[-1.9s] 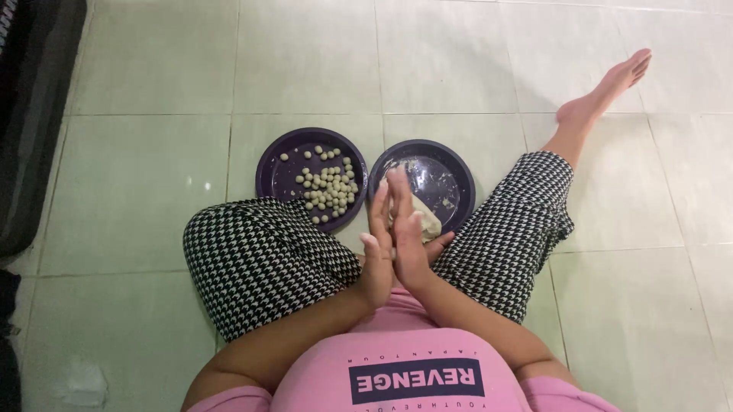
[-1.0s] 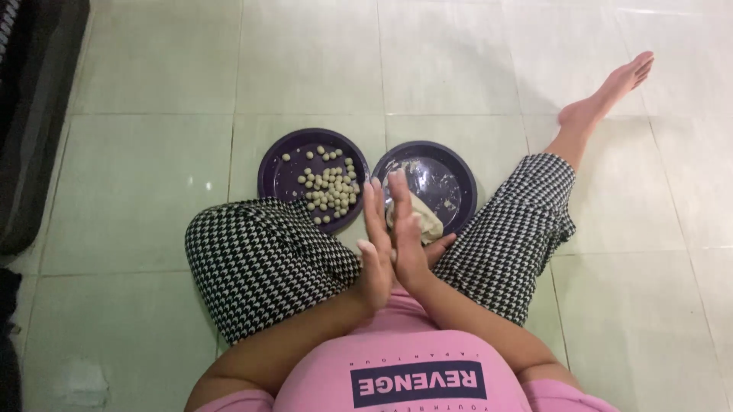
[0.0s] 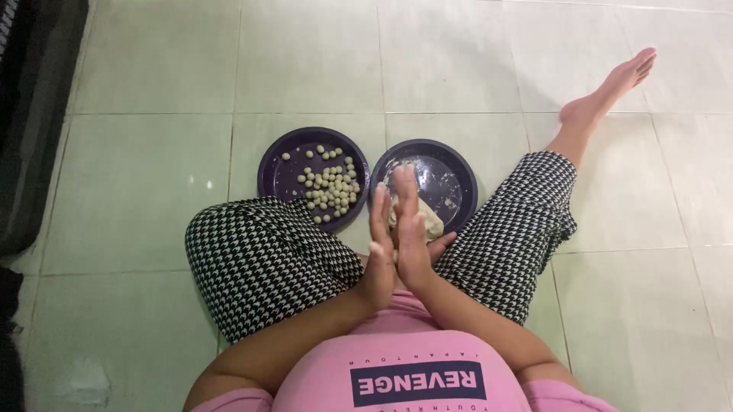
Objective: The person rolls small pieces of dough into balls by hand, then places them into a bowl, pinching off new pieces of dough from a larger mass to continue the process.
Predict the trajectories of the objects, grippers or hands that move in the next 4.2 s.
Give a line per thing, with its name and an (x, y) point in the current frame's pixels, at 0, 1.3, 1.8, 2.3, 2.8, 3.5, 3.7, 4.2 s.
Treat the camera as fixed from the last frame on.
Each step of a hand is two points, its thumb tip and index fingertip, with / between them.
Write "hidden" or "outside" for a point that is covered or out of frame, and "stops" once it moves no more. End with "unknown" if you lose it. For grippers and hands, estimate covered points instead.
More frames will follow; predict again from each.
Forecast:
large lump of pale dough: (425, 219) (425, 219) (415, 196) (414, 199) (431, 217) stops
small dough piece: hidden hidden hidden (403, 220) (400, 216) (374, 239) hidden hidden
left hand: (367, 241)/(372, 187) (378, 206)/(379, 203) (397, 218)/(396, 220) (405, 217)/(406, 215) (400, 223)/(396, 209) (363, 213)/(374, 194) (367, 212)/(370, 190) (360, 215)/(357, 175)
right hand: (392, 215)/(388, 230) (412, 188)/(413, 185) (406, 221)/(413, 221) (410, 221)/(412, 216) (402, 220)/(400, 218) (367, 248)/(370, 238) (383, 219)/(377, 213) (394, 208)/(390, 169)

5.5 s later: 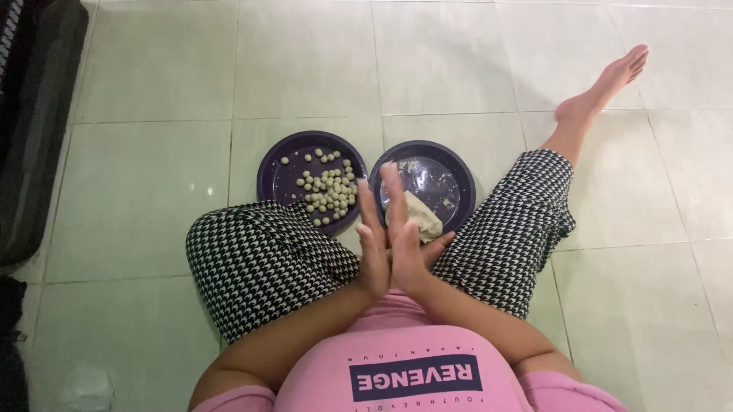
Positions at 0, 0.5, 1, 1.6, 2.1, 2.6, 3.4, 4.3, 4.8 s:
right hand: (433, 220)/(409, 181) (414, 213)/(402, 181) (414, 216)/(400, 179) (407, 217)/(395, 182) (406, 225)/(395, 192) (402, 220)/(393, 189) (405, 224)/(396, 197) (401, 220)/(393, 196) (396, 227)/(389, 204)

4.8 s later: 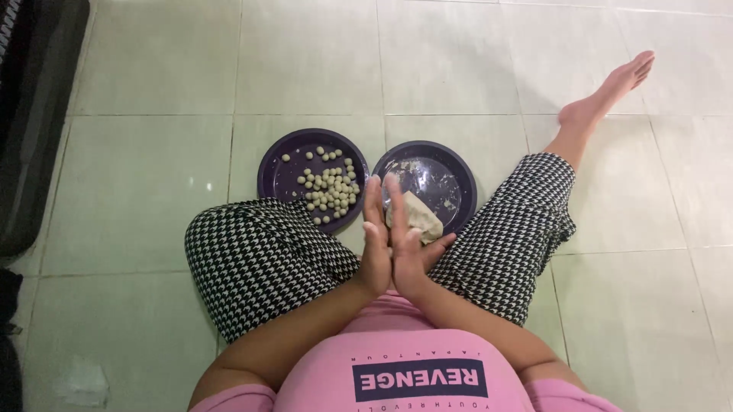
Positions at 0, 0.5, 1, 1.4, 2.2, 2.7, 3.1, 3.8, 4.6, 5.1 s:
large lump of pale dough: (419, 217) (419, 217) (419, 217) (419, 217) (419, 217) (413, 202) (416, 200) (432, 214) stops
small dough piece: hidden hidden hidden hidden hidden hidden hidden (416, 215) (375, 232) hidden
left hand: (366, 226)/(371, 181) (389, 230)/(384, 188) (365, 208)/(358, 179) (385, 219)/(366, 186) (342, 189)/(323, 190) (406, 225)/(409, 214) (407, 220)/(408, 222) (417, 221)/(412, 214) (363, 216)/(374, 203) (374, 218)/(371, 189)
right hand: (400, 227)/(392, 204) (401, 221)/(393, 201) (398, 231)/(392, 212) (390, 228)/(385, 210) (364, 190)/(362, 180) (417, 231)/(418, 225) (415, 230)/(416, 227) (413, 222)/(418, 215) (378, 237)/(378, 230) (387, 217)/(385, 170)

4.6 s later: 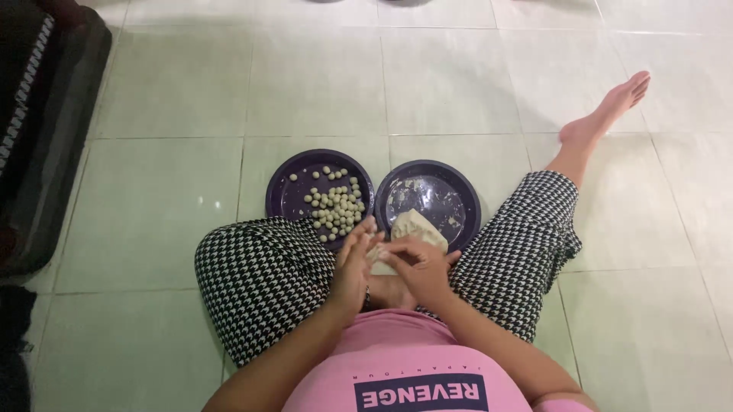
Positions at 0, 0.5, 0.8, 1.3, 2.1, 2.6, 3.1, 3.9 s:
small dough piece: (377, 251) hidden hidden hidden hidden hidden (402, 271) (392, 269)
left hand: (365, 236)/(376, 222) (375, 237)/(373, 209) (351, 229)/(346, 199) (374, 243)/(368, 207) (374, 244)/(369, 203) (363, 233)/(364, 194) (354, 230)/(360, 191) (355, 232)/(369, 196)
right hand: (380, 256)/(380, 249) (387, 237)/(385, 191) (385, 237)/(374, 198) (407, 231)/(396, 197) (418, 237)/(405, 198) (419, 239)/(405, 197) (426, 228)/(412, 182) (416, 234)/(405, 183)

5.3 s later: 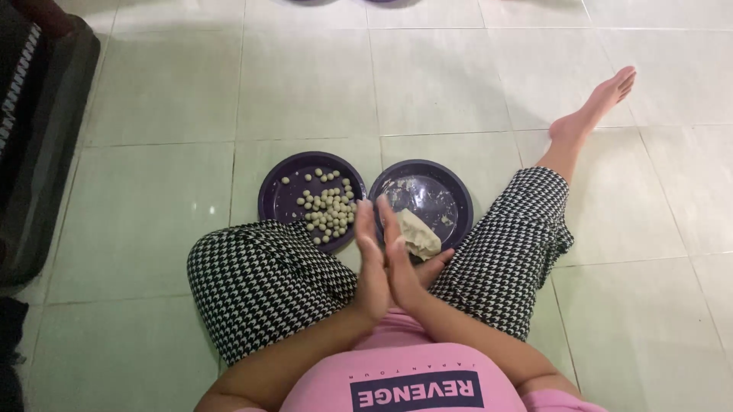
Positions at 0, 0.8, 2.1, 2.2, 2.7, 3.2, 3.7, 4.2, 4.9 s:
left hand: (369, 236)/(360, 205) (368, 243)/(362, 210) (358, 250)/(366, 204) (346, 247)/(354, 196) (353, 258)/(360, 204) (345, 241)/(356, 194) (356, 247)/(371, 202) (352, 237)/(358, 197) (358, 240)/(369, 201)
right hand: (401, 250)/(386, 201) (397, 245)/(385, 205) (390, 244)/(382, 215) (387, 250)/(379, 221) (386, 245)/(379, 219) (385, 255)/(378, 231) (385, 246)/(379, 225) (380, 256)/(374, 237) (380, 250)/(375, 233)

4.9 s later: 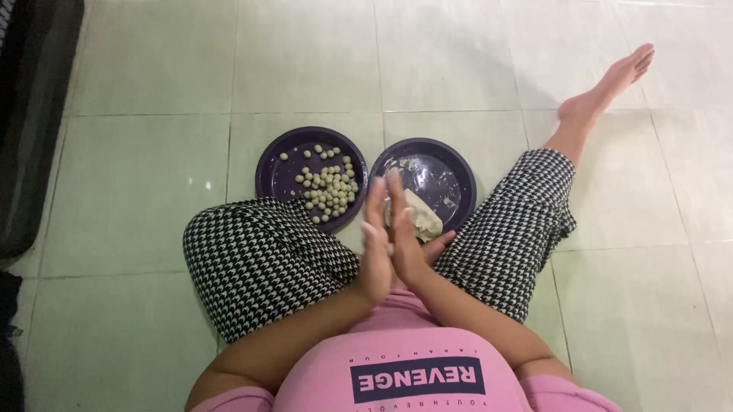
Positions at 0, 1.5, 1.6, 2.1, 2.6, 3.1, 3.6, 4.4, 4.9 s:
large lump of pale dough: (420, 215) (399, 205) (407, 205) (414, 199) (418, 212) stops
small dough piece: hidden hidden hidden hidden (423, 215) (397, 228) (379, 247) (391, 252) (400, 256)
left hand: (360, 221)/(372, 179) (384, 208)/(377, 192) (404, 222)/(401, 210) (409, 219)/(408, 222) (420, 214)/(421, 207) (391, 222)/(393, 218) (355, 199)/(369, 178) (361, 220)/(363, 177) (370, 232)/(375, 185)
right hand: (382, 230)/(376, 213) (398, 197)/(395, 187) (419, 214)/(415, 205) (421, 227)/(420, 225) (422, 221)/(425, 212) (401, 229)/(411, 204) (384, 235)/(371, 211) (396, 219)/(402, 168) (408, 208)/(412, 159)

